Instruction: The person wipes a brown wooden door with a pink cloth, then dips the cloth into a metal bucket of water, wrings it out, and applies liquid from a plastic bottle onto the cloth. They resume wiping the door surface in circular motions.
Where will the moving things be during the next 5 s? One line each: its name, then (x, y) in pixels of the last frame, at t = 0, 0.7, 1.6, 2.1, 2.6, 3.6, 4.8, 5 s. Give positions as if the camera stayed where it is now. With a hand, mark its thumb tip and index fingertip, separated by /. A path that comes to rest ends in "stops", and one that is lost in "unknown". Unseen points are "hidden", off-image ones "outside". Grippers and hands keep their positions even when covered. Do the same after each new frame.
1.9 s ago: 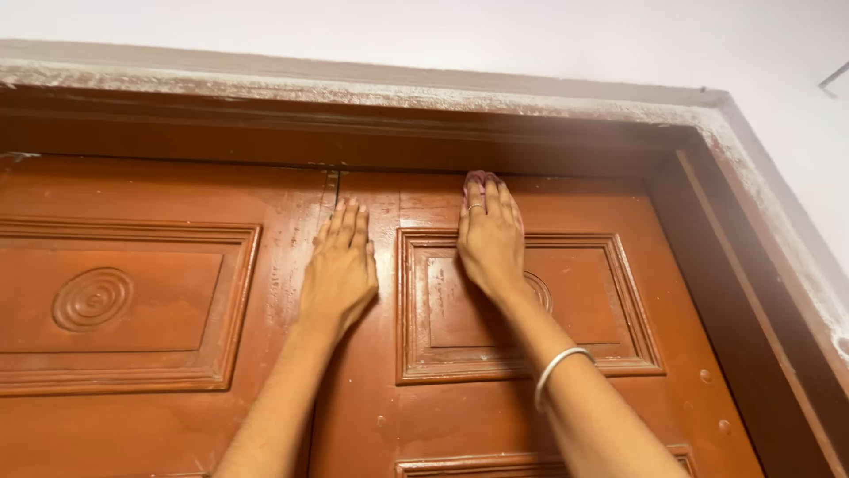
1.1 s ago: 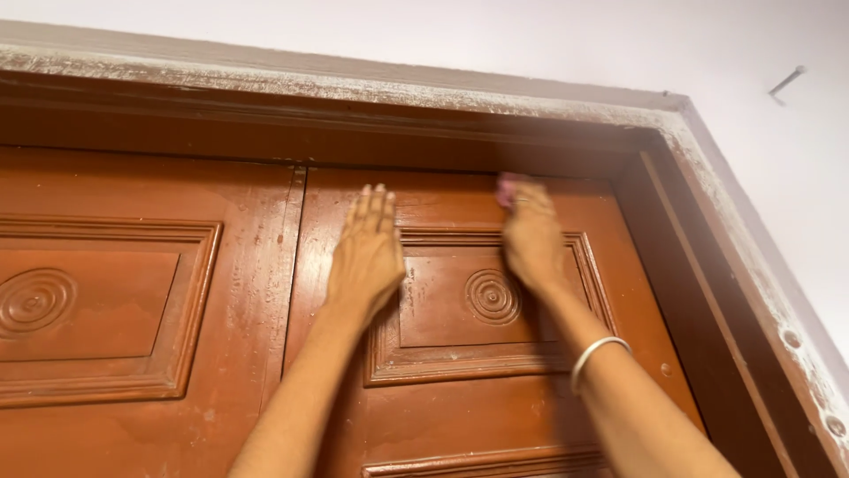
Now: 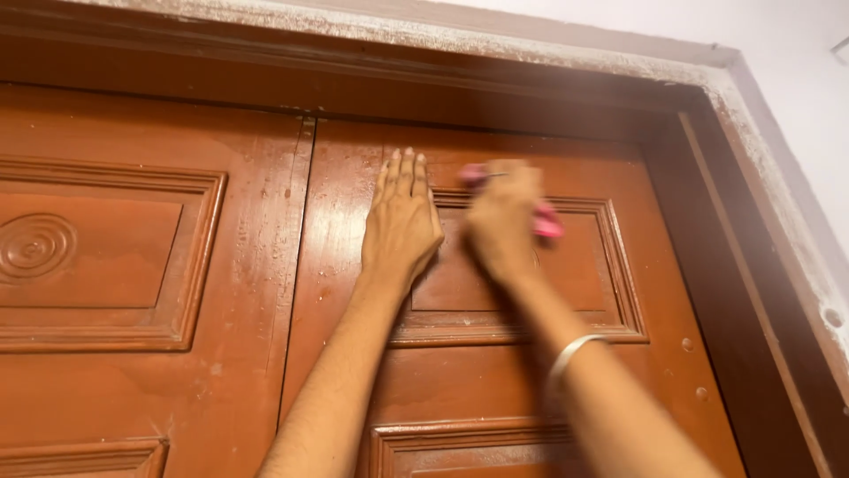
pink cloth: (511, 199) (605, 172) (666, 226) (673, 267) (600, 246) (612, 210) (375, 226) (377, 230)
left hand: (421, 197)/(413, 154) (517, 209)/(520, 168) (535, 214)/(532, 171) (533, 241)/(541, 189) (522, 253)/(517, 207) (440, 258)/(433, 201) (365, 251)/(333, 206) (361, 253)/(334, 211)
right hand: (487, 188)/(484, 174) (622, 181)/(616, 152) (606, 195)/(641, 179) (633, 259)/(657, 231) (575, 255)/(559, 202) (612, 213)/(615, 197) (346, 209)/(340, 193) (346, 220)/(342, 193)

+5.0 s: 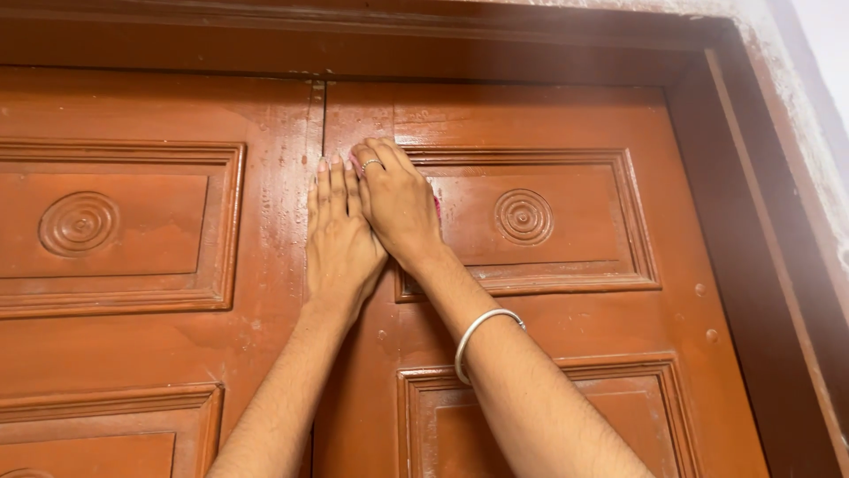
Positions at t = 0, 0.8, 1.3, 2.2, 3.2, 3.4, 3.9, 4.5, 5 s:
pink cloth: (395, 183) (376, 168) (409, 183) (409, 196) (529, 183) (445, 188) (548, 168) (510, 211) (518, 218)
left hand: (381, 207)/(351, 167) (382, 206)/(352, 168) (406, 230)/(392, 172) (400, 246)/(378, 200) (400, 236)/(380, 195) (401, 237)/(381, 195) (402, 238)/(382, 198) (408, 237)/(388, 194) (440, 233)/(434, 181)
right hand: (364, 175)/(359, 148) (370, 191)/(368, 164) (420, 193)/(416, 155) (413, 241)/(405, 191) (536, 204)/(519, 169) (448, 217)/(429, 195) (564, 193)/(540, 170) (519, 228)/(518, 212) (516, 226)/(519, 213)

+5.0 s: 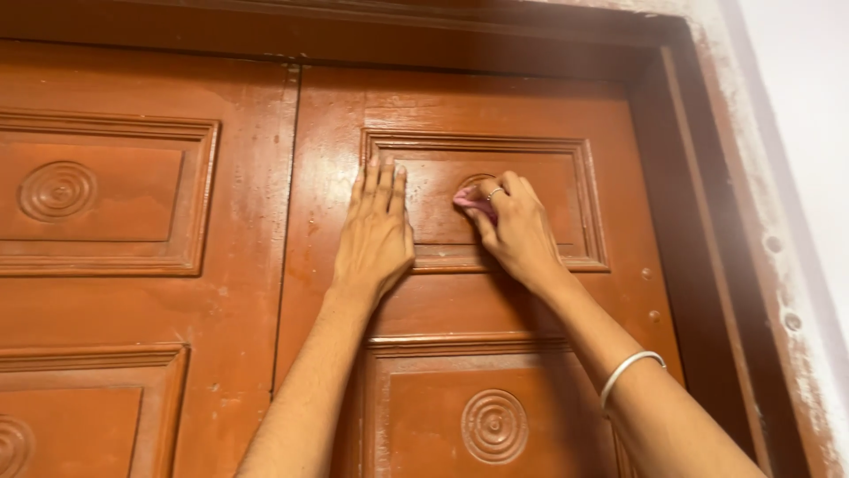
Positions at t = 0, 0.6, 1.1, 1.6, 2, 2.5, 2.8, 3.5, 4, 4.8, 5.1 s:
pink cloth: (471, 200) (503, 198) (509, 209) (493, 218) (479, 222) (481, 213) (494, 219) (429, 217) (412, 205) (526, 189) (443, 194)
left hand: (400, 214)/(396, 164) (395, 220)/(396, 174) (398, 219)/(398, 176) (397, 220)/(397, 176) (398, 220)/(397, 176) (400, 223)/(399, 177) (400, 219)/(398, 175) (382, 212)/(363, 156) (390, 210)/(369, 164) (410, 219)/(406, 167) (414, 217)/(406, 165)
right hand: (469, 208)/(472, 196) (497, 198)/(506, 193) (497, 194)/(517, 194) (506, 179)/(515, 161) (483, 184)/(499, 183) (471, 186)/(474, 173) (480, 184)/(488, 173) (427, 183)/(435, 170) (399, 175)/(402, 156) (533, 153)/(544, 142) (432, 165)/(431, 154)

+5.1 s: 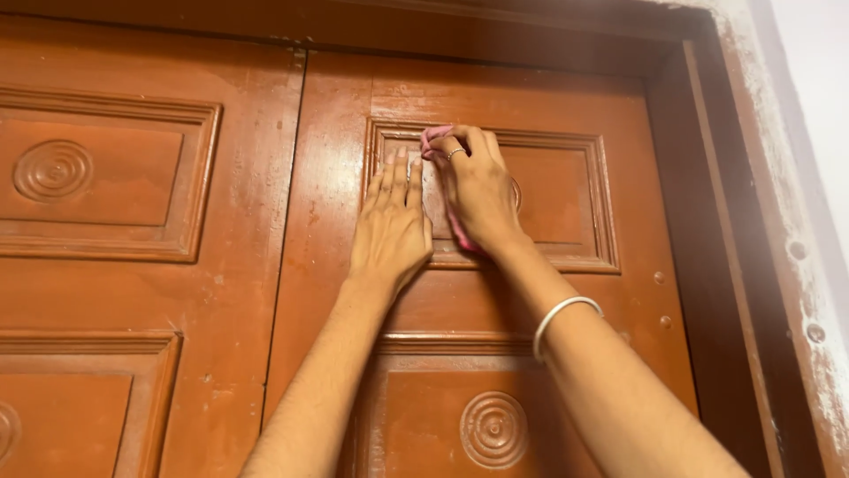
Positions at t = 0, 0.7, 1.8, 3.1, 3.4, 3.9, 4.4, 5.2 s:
pink cloth: (447, 189) (575, 192) (603, 253) (464, 279) (572, 268) (451, 294) (513, 269) (505, 266)
left hand: (417, 211)/(410, 157) (484, 216)/(483, 163) (480, 234)/(485, 179) (379, 284)/(386, 253) stops
right hand: (436, 158)/(436, 146) (586, 156)/(572, 146) (594, 221)/(604, 204) (462, 260)/(445, 244) (581, 258)/(587, 250) (431, 264)/(448, 243) (531, 257)/(533, 239) (511, 254)/(531, 233)

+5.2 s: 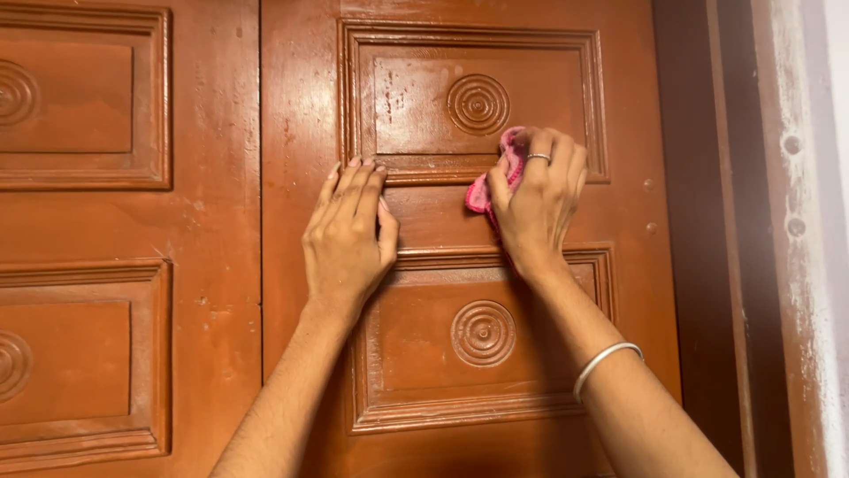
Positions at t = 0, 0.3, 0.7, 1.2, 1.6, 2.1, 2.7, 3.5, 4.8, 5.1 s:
pink cloth: (500, 173) (503, 178) (388, 160) (571, 176) (447, 184) (573, 177) (380, 171) (346, 162) (529, 161) (353, 164)
left hand: (372, 199)/(377, 170) (374, 200)/(378, 171) (373, 198)/(372, 170) (356, 203)/(375, 172) (361, 204)/(376, 171) (360, 206)/(376, 172) (359, 193)/(331, 140) (337, 203)/(327, 140) (358, 169)/(354, 110) (298, 172)/(281, 108)
right hand: (506, 159)/(526, 136) (509, 168)/(526, 146) (389, 167)/(396, 163) (574, 162)/(572, 158) (453, 170)/(456, 162) (577, 169)/(584, 165) (383, 169)/(389, 163) (346, 160)/(343, 147) (536, 145)/(538, 140) (359, 131)/(360, 124)

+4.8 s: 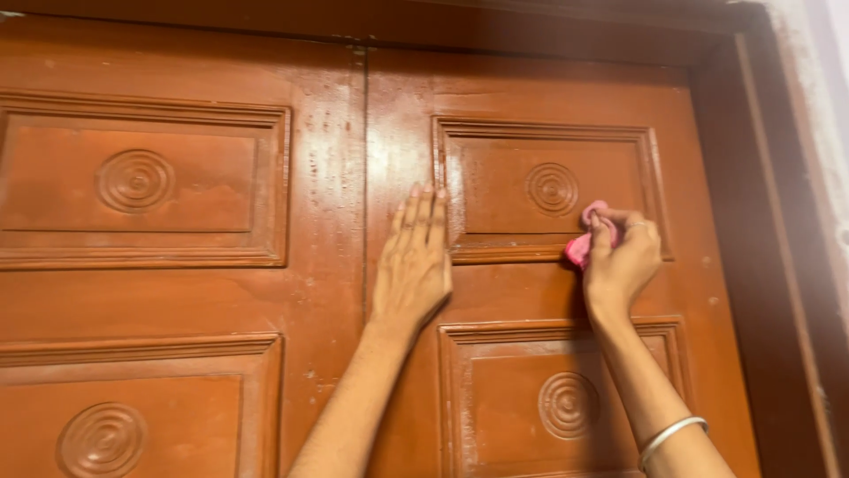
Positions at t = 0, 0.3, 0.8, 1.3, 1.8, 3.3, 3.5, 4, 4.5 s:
pink cloth: (590, 235) (440, 241) (408, 187) (422, 231) (393, 271) (387, 441) outside outside outside
left hand: (435, 242)/(436, 190) (382, 245)/(372, 189) (378, 247)/(363, 190) (378, 240)/(352, 196) (318, 251)/(304, 195) (267, 467)/(274, 411) outside unknown
right hand: (597, 221)/(599, 218) (447, 212)/(448, 205) (394, 167)/(392, 138) (399, 234)/(391, 182) (355, 277)/(341, 226) (398, 410)/(377, 371) outside/(328, 453) outside outside

